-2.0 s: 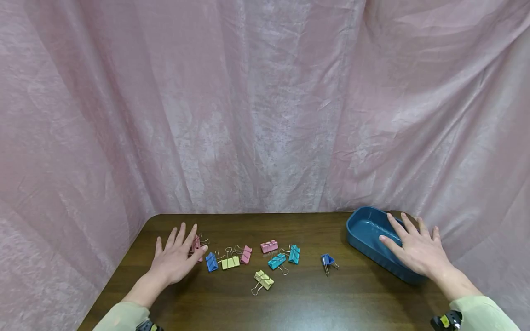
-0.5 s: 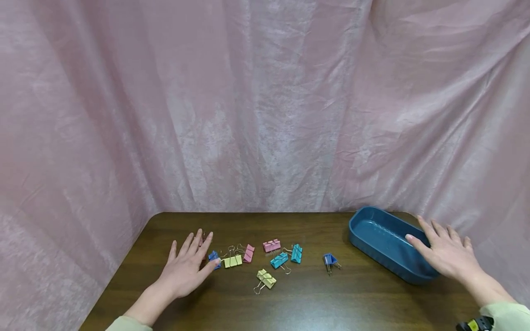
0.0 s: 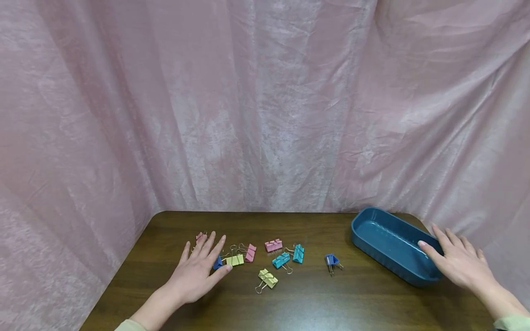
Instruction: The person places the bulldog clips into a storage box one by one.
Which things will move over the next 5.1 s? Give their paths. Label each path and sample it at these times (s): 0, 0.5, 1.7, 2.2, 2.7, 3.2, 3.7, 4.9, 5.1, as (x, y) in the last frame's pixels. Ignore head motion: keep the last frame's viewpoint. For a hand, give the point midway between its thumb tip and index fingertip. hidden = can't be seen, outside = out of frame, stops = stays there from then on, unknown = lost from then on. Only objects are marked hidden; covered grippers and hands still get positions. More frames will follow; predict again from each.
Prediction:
blue storage box: (397, 246) (397, 246) (397, 246) (398, 246) (398, 246) (394, 247) (392, 245) (388, 247) (382, 244)
left hand: (226, 250) (242, 261) (270, 308) (273, 305) (276, 306) (273, 292) (270, 287) stops
right hand: (424, 231) (435, 234) unknown

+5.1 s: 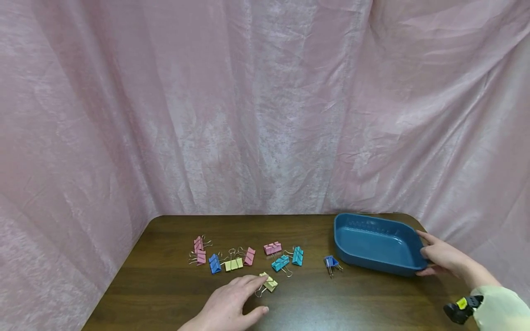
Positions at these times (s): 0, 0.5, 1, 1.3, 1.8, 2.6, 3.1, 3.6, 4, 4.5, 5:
blue storage box: (381, 245) (361, 236) (343, 231) (338, 231) stops
left hand: (266, 290) (267, 291) (268, 291) (268, 291) (264, 277) (259, 264) (259, 267) (262, 268) (266, 266) (271, 259) (268, 247)
right hand: (416, 242) (394, 232) (374, 226) (370, 226) stops

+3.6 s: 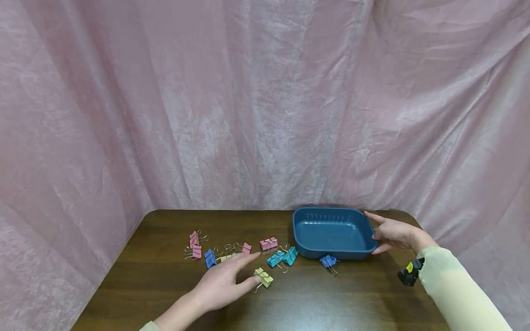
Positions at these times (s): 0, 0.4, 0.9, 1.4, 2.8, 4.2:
left hand: (258, 265) (261, 263) (267, 256) (264, 244) (262, 243) (267, 240)

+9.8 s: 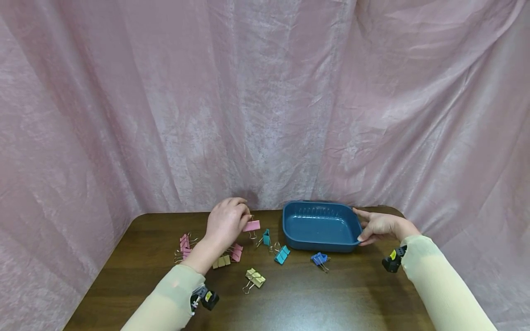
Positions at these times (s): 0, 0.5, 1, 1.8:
pink bulldog clip: (253, 225) (254, 223) (259, 220) (272, 212)
left hand: (247, 215) (249, 213) (254, 209) (266, 200)

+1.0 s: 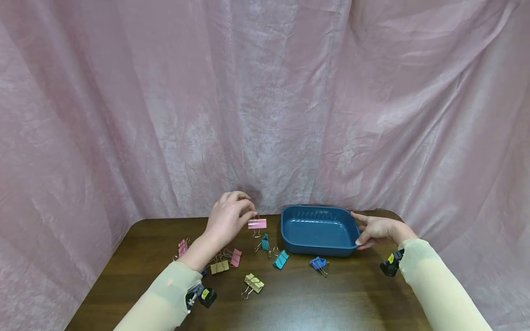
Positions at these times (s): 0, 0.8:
pink bulldog clip: (258, 223) (270, 216)
left hand: (252, 213) (265, 204)

